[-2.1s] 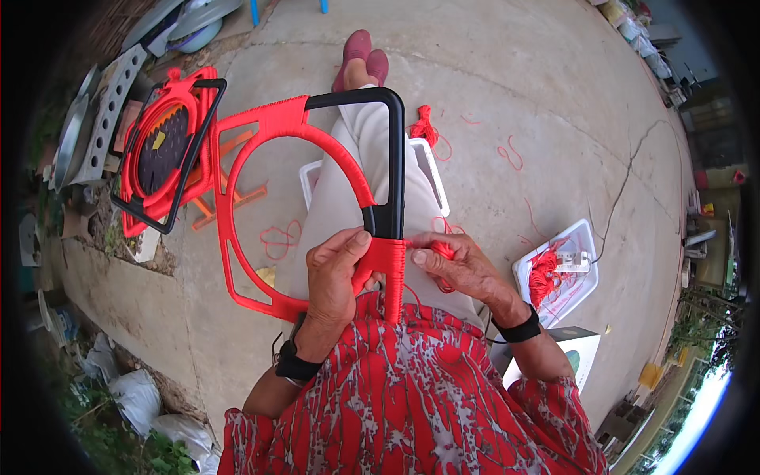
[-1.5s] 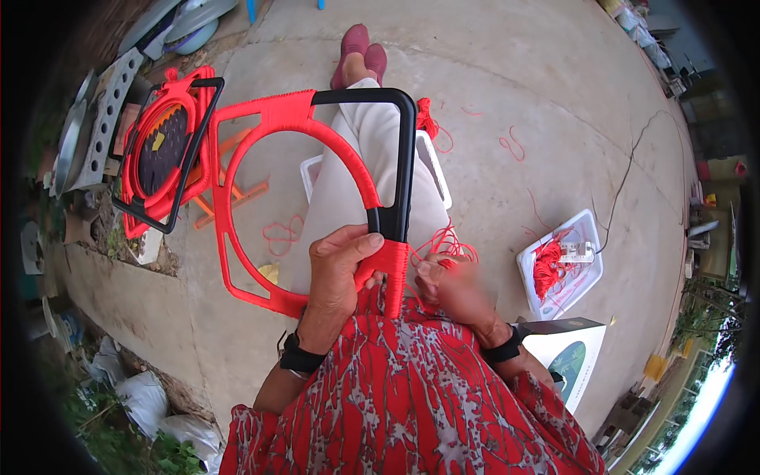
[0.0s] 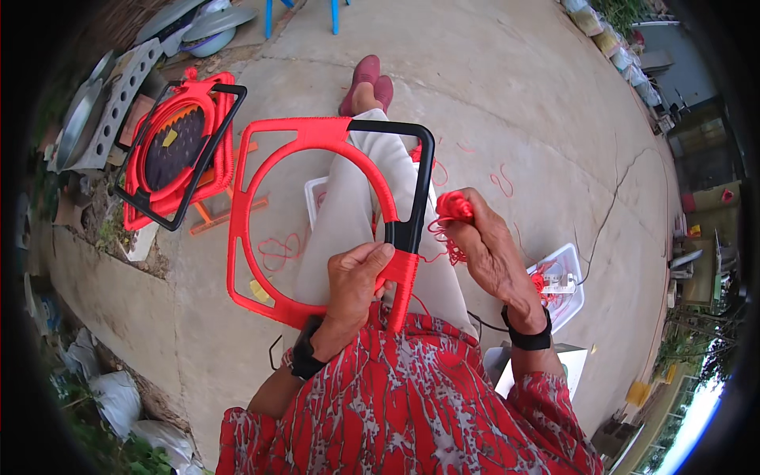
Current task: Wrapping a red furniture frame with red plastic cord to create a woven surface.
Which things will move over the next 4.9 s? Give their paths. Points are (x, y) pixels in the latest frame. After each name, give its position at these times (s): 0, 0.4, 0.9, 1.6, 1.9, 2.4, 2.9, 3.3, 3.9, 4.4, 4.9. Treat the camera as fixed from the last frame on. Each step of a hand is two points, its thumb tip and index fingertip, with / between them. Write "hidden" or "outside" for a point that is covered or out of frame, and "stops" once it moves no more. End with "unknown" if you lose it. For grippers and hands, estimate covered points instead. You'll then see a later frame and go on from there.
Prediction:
black furniture frame partly wrapped in red cord: (327, 221) (328, 221) (328, 224) (336, 222) (343, 216) (332, 214) (330, 224) (325, 221) (333, 217) stops
bundle of red plastic cord: (454, 214) (385, 190) (431, 186) (407, 209) (410, 211) (365, 220) (533, 276) (580, 251) (484, 280) (471, 275) (443, 243)
right hand: (462, 222)/(451, 209) (405, 203)/(398, 181) (381, 220)/(382, 217) (446, 272)/(438, 263) (409, 244)/(401, 249) (423, 231)/(410, 230) (603, 252)/(580, 248) (576, 255)/(579, 255) (461, 290)/(472, 304) (453, 279)/(451, 286) (409, 260)/(407, 262)

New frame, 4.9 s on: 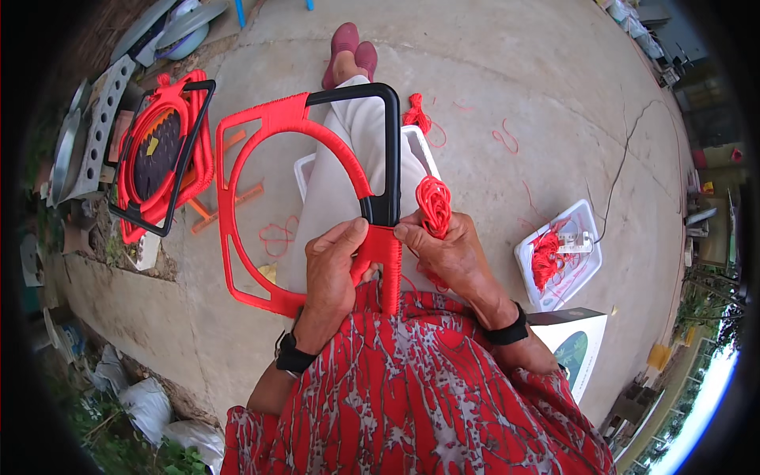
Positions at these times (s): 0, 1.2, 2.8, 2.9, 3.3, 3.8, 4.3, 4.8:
bundle of red plastic cord: (435, 211) (439, 225) (396, 198) (382, 194) (355, 197) (339, 192) (338, 185) (358, 188)
left hand: (360, 219)/(375, 226) (373, 220)/(381, 224) (395, 229)/(397, 234) (394, 229)/(397, 234) (387, 224)/(386, 217) (381, 221)/(377, 212) (384, 224)/(378, 211) (376, 219)/(350, 212)
right hand: (398, 234)/(398, 236) (416, 234)/(411, 246) (395, 196)/(387, 190) (393, 198)/(384, 191) (375, 208)/(362, 208) (418, 251)/(420, 254) (348, 192)/(345, 171) (371, 160)/(370, 152)

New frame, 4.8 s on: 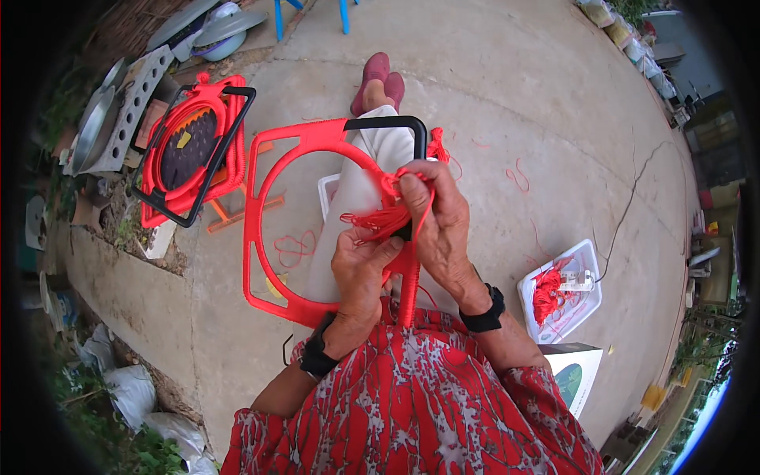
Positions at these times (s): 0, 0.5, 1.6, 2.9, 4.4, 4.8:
black furniture frame partly wrapped in red cord: (332, 220) (336, 216) (336, 210) (336, 219) (346, 219) (353, 214)
bundle of red plastic cord: (387, 208) (501, 232) (490, 296) (488, 220) (449, 173) (395, 223)
left hand: (397, 239)/(373, 231) (393, 237)/(371, 231) (386, 240)/(385, 230) (396, 238)/(401, 237) stops
right hand: (402, 184)/(401, 177) (488, 225)/(494, 206) (479, 280)/(488, 298) (482, 193)/(476, 186) (396, 218)/(394, 210) (386, 223)/(393, 213)

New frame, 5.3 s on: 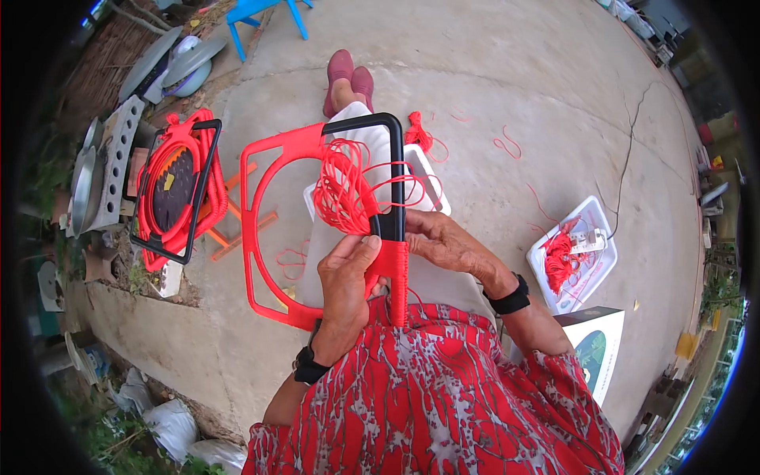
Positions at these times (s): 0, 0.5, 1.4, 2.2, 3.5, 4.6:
black furniture frame partly wrapped in red cord: (324, 221) (317, 219) (309, 221) (318, 215) (280, 152) (333, 180)
bundle of red plastic cord: (346, 192) (457, 227) (440, 246) (450, 299) (389, 225) (346, 238)
left hand: (376, 236)/(381, 232) (366, 237)/(362, 230) (355, 242)/(359, 229) (368, 244)/(374, 230) (203, 202)/(271, 152) (282, 220)/(317, 230)
right hand: (397, 241)/(383, 224) (468, 233)/(463, 217) (425, 238)/(420, 244) (428, 313)/(435, 313) (335, 257)/(329, 231) (303, 251)/(308, 231)

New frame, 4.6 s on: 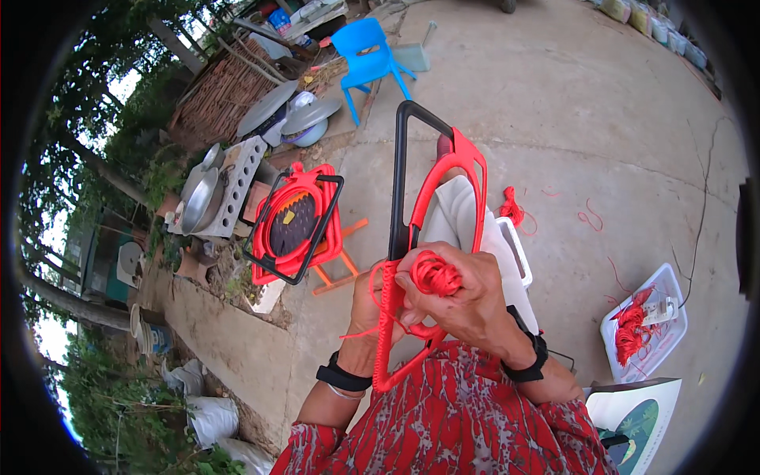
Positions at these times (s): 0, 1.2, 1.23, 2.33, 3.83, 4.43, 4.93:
black furniture frame partly wrapped in red cord: (433, 237) (412, 269) (412, 269) (404, 280) (387, 285) (377, 284) (377, 286)
bundle of red plastic cord: (436, 275) (429, 306) (430, 306) (435, 291) (494, 359) (478, 370) (499, 354)
left hand: (393, 260)/(417, 272) (381, 288)/(418, 272) (382, 288)/(419, 272) (388, 318)/(385, 300) (332, 323)/(328, 315) (307, 329)/(308, 326) (297, 332)/(298, 331)
right hand: (405, 279)/(411, 266) (392, 320)/(398, 303) (393, 319)/(399, 303) (396, 301)/(400, 304) (484, 373)/(485, 349) (475, 381)/(459, 343) (495, 322)/(487, 293)

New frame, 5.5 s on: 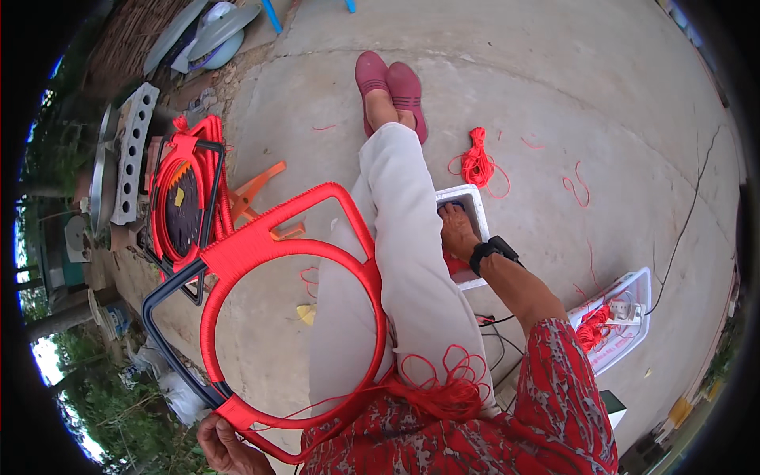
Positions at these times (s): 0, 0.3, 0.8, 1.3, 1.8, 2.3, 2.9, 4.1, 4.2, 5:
black furniture frame partly wrapped in red cord: (279, 323) (283, 324) (280, 332) (268, 348) (273, 356) (270, 375) (258, 393) (261, 420) (262, 421) (259, 432)
large scissors with blue and black handles: (451, 208) (456, 207) (448, 219) (500, 252) (534, 250) (380, 335) (336, 353) (369, 319) (370, 320) (371, 310)
left hand: (215, 422)/(216, 417) (219, 421)/(221, 416) (219, 423)/(220, 419) (231, 420)/(218, 409) (244, 415)/(230, 410) (247, 421)/(242, 404) (242, 420)/(236, 404) (246, 429)/(232, 406) (245, 429)/(232, 405) (229, 429)/(214, 399)
right hand: (444, 238)/(444, 224) (449, 228)/(444, 219) (449, 243)/(448, 239) (526, 262)/(518, 243) (541, 294)/(555, 274) (438, 364)/(439, 319) (401, 382)/(395, 340) (448, 356)/(434, 334) (448, 357)/(434, 335) (411, 360)/(430, 328)

